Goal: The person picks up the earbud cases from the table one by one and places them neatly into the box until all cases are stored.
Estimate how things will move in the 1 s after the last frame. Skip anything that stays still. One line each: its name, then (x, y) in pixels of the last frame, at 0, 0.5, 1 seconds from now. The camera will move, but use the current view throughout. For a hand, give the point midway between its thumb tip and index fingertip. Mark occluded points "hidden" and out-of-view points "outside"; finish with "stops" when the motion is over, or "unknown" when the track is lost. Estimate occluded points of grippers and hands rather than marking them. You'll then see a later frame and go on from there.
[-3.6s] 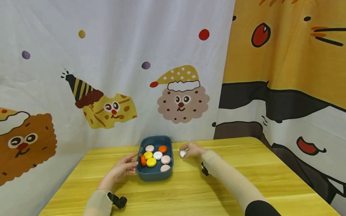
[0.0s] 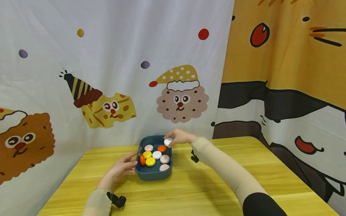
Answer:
round white earbud case: (168, 143) (160, 151) (155, 158)
right hand: (166, 144) (158, 152) (153, 159)

